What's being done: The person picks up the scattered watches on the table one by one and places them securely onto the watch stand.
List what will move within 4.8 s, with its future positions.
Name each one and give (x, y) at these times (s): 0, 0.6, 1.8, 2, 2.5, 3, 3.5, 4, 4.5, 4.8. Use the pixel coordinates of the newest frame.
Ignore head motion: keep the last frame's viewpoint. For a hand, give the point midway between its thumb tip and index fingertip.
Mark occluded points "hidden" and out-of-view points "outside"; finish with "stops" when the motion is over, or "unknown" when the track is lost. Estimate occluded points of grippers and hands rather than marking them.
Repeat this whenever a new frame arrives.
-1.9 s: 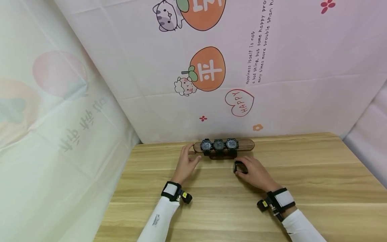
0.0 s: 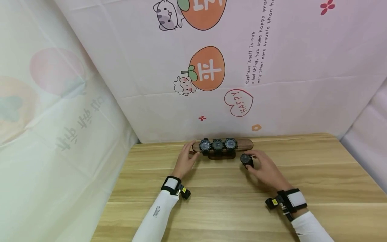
black digital watch: (246, 160) (251, 157) (256, 151) (256, 150) (256, 147) (254, 146) (252, 145) (251, 145) (248, 145) (247, 145)
right hand: (250, 159) (255, 156) (260, 151) (260, 150) (260, 148) (259, 146) (257, 145) (255, 145) (253, 145) (251, 145)

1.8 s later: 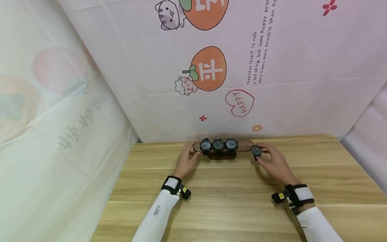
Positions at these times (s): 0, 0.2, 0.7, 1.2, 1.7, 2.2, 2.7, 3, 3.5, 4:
black digital watch: (257, 151) (257, 151) (257, 148) (255, 146) (253, 145) (251, 145) (249, 145) (248, 145) (245, 145) (243, 145)
right hand: (261, 151) (261, 150) (261, 148) (260, 147) (258, 146) (256, 145) (254, 145) (252, 145) (249, 145) (247, 145)

